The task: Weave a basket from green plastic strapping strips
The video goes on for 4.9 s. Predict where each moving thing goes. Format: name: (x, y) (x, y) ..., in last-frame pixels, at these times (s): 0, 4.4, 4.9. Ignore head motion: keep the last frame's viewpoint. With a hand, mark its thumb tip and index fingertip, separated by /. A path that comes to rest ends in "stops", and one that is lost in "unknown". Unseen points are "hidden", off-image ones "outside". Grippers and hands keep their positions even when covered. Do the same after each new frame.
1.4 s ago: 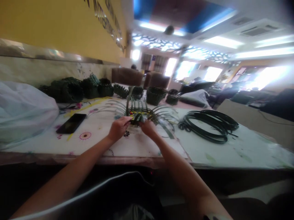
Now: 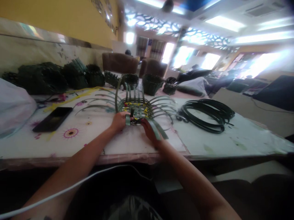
long green weaving strip: hidden (169, 118) (169, 97)
left hand: (133, 118)/(133, 118) (139, 113)/(136, 113) (143, 122)/(138, 122)
right hand: (143, 125)/(140, 125) (179, 122)/(180, 129) (180, 86)/(180, 96)

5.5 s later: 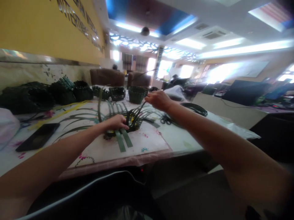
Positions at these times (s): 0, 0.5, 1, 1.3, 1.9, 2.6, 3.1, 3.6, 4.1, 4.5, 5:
partly woven green strap basket: (123, 123) (123, 124) (122, 123) (122, 122) (123, 121) (118, 109) (126, 101) (124, 106) (125, 108) stops
long green weaving strip: (142, 105) (147, 115) (147, 124) (147, 131) hidden hidden hidden hidden hidden hidden (155, 98)
left hand: (128, 129)/(124, 130) (129, 130)/(124, 129) (129, 128)/(123, 127) (127, 127)/(122, 128) (127, 127)/(123, 128) (109, 88)/(110, 89) (117, 101)/(116, 98) (125, 99)/(125, 94) (133, 100)/(131, 97) (139, 103)/(134, 104) (138, 102)/(137, 102)
right hand: (152, 99)/(150, 103) (154, 112)/(155, 114) (155, 134)/(154, 137) (154, 136)/(151, 137) (139, 128)/(136, 125) (134, 111)/(134, 115) (140, 97)/(141, 100) (136, 104)/(137, 106) (139, 105)/(140, 107) (140, 106)/(141, 108) (142, 101)/(142, 104)

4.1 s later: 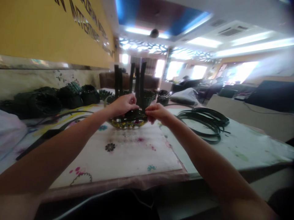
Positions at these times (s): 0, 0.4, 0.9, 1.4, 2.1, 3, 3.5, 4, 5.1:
long green weaving strip: hidden hidden (165, 106) (162, 110) (159, 111) (150, 116) (150, 117) (150, 114) (148, 118)
left hand: (139, 107)/(137, 105) (145, 111)/(140, 112) (145, 110)/(143, 110) (146, 111)/(142, 112) (143, 114)/(139, 113) (145, 113)/(141, 114) (145, 114)/(141, 114) (142, 113)/(139, 112) (142, 117)/(140, 117)
right hand: (145, 114)/(146, 116) (146, 115)/(149, 118) (150, 110)/(150, 112) (134, 118)/(134, 121) (138, 119)/(138, 121) (149, 111)/(151, 113) (151, 117)/(156, 117) (149, 109)/(152, 110) (151, 123)/(152, 126)

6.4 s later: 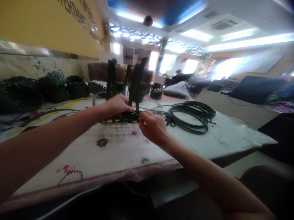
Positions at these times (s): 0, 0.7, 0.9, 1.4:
long green weaving strip: (147, 110) (146, 112) (146, 113) (140, 122)
right hand: (143, 118)/(142, 121) (144, 119)/(141, 122) (143, 121)/(141, 125) (143, 125)/(143, 130)

